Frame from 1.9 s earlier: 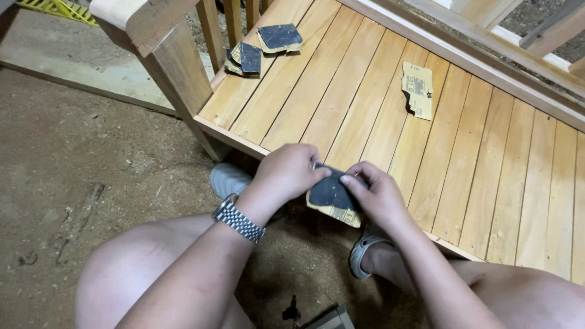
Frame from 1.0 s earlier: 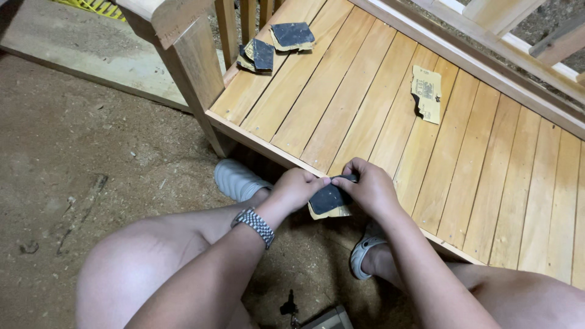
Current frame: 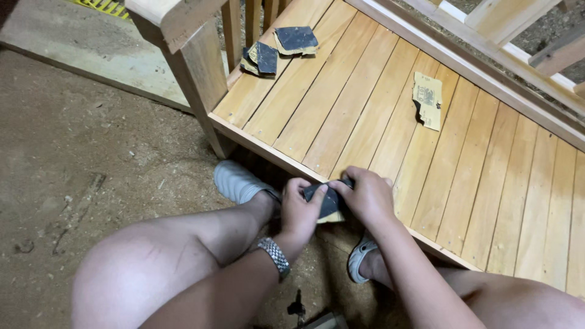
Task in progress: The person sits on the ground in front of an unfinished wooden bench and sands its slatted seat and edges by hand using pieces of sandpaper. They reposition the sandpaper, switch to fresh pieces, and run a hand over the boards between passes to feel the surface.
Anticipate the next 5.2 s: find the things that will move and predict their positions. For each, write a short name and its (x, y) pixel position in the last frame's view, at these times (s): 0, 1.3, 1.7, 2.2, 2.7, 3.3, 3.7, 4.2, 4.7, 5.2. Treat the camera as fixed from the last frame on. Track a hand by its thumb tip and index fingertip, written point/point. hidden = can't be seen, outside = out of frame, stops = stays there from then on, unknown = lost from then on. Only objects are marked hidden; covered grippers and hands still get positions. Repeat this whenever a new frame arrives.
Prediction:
folded dark gray sandpaper with yellow backing: (327, 200) (335, 199) (336, 199) (336, 191) (320, 180) (272, 150) (266, 147) (260, 144) (264, 151) (235, 137)
left hand: (324, 185)/(307, 183) (306, 203)/(332, 180) (314, 208)/(333, 183) (318, 209)/(331, 180) (310, 204)/(322, 175) (272, 177)/(278, 146) (264, 170)/(271, 142) (263, 168)/(261, 135) (262, 174)/(264, 136) (245, 157)/(245, 127)
right hand: (332, 185)/(345, 184) (367, 180)/(380, 164) (365, 181)/(379, 165) (365, 182)/(379, 165) (363, 179)/(381, 156) (367, 178)/(384, 155) (356, 166)/(377, 149) (349, 167)/(364, 144) stops

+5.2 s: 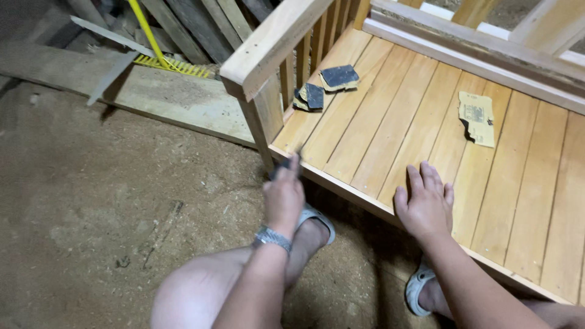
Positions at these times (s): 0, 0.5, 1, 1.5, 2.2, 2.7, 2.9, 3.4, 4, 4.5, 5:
folded dark gray sandpaper with yellow backing: (287, 166) (272, 157) (286, 163) (270, 155) (282, 161) (363, 185) (372, 183) (387, 194) (409, 180) (351, 189) (351, 189)
left hand: (297, 184)/(296, 157) (283, 171)/(280, 146) (278, 182)/(294, 153) (275, 175)/(273, 145) (283, 178)/(288, 148) (361, 196)/(364, 190) (371, 182)/(375, 172) (393, 198)/(398, 191) (400, 178)/(397, 174) (316, 170)/(298, 154) (329, 178)/(305, 153)
right hand: (399, 189)/(413, 166) (397, 190)/(411, 167) (393, 189)/(406, 167) (390, 190)/(404, 168) (391, 192)/(404, 169) (395, 191)/(409, 167) (405, 189)/(416, 171) (393, 207)/(401, 176) (425, 182)/(426, 164) (354, 199)/(349, 180) (357, 200)/(349, 183)

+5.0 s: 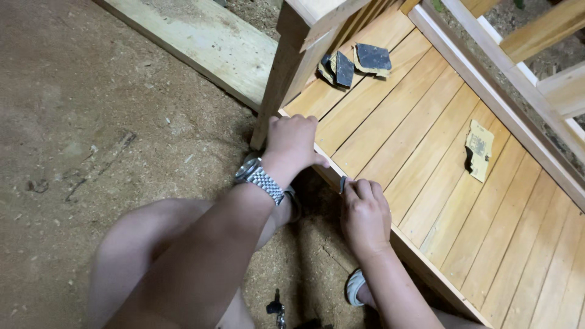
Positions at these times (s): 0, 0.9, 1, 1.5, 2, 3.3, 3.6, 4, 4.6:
folded dark gray sandpaper with yellow backing: (345, 185) (338, 169) (338, 170) (368, 172) (371, 173) (370, 186) (375, 191) (379, 196) (384, 201)
left hand: (326, 166)/(308, 131) (328, 164)/(310, 130) (328, 164)/(309, 130) (327, 162)/(311, 127) (323, 158)/(313, 128) (334, 161)/(314, 126) (338, 165)/(316, 125) stops
right hand: (347, 197)/(345, 178) (348, 188)/(339, 166) (349, 187)/(339, 166) (349, 187)/(340, 167) (353, 189)/(340, 167) (359, 210)/(343, 180) (366, 217)/(349, 185) (368, 221)/(352, 189) (371, 222)/(357, 190)

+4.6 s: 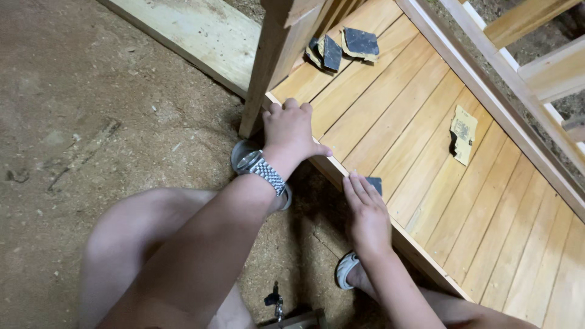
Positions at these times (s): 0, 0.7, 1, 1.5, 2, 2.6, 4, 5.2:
folded dark gray sandpaper with yellow backing: (372, 186) (374, 186) (372, 186) (368, 192) (371, 196) (377, 200) (392, 222) (396, 222)
left hand: (328, 154)/(302, 114) (327, 156)/(303, 115) (327, 155)/(302, 115) (335, 172)/(330, 110) (335, 175)/(329, 113) (333, 179)/(329, 111) (331, 180)/(328, 108) (337, 193)/(346, 125)
right hand: (359, 207)/(346, 175) (361, 212)/(350, 176) (356, 210)/(348, 173) (346, 212)/(348, 178) (348, 224)/(351, 186) (343, 229)/(355, 188) (352, 247)/(369, 206) (361, 246)/(374, 205)

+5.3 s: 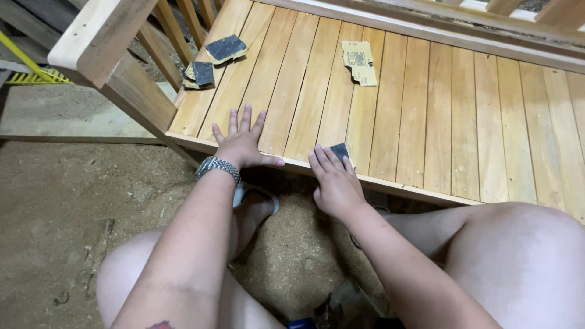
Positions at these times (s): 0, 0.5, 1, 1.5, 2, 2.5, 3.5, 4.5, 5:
folded dark gray sandpaper with yellow backing: (338, 153) (347, 155) (341, 148) (330, 140) (322, 136) (312, 132) (302, 150) (264, 154) (257, 154)
left hand: (283, 170)/(262, 112) (282, 170)/(261, 112) (282, 171)/(262, 114) (283, 171)/(263, 114) (284, 171)/(263, 112) (286, 169)/(265, 112) (308, 165)/(300, 131) (263, 172)/(264, 142) (255, 166)/(255, 137)
right hand: (322, 192)/(314, 156) (331, 192)/(321, 156) (325, 183)/(316, 148) (313, 177)/(305, 140) (308, 174)/(297, 137) (301, 169)/(287, 134) (309, 131)/(304, 133) (289, 144)/(294, 116) (293, 134)/(306, 107)

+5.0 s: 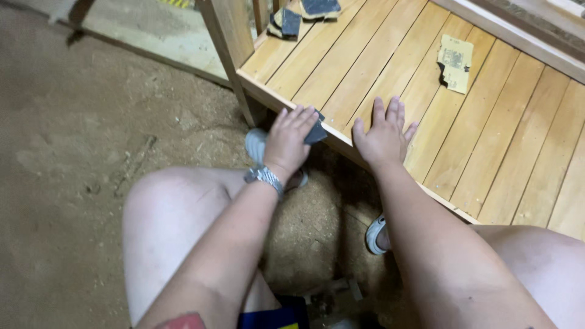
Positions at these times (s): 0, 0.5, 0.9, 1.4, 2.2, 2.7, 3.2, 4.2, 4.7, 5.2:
folded dark gray sandpaper with yellow backing: (314, 129) (313, 130) (311, 127) (302, 123) (264, 98) (281, 109) (262, 99) (252, 97) (262, 102) (257, 103)
left hand: (307, 140)/(319, 111) (309, 140)/(321, 115) (300, 135)/(310, 107) (291, 132)/(302, 107) (258, 113)/(270, 87) (275, 123)/(286, 99) (257, 111)/(273, 92) (250, 112)/(256, 82) (263, 116)/(266, 86) (257, 118)/(264, 91)

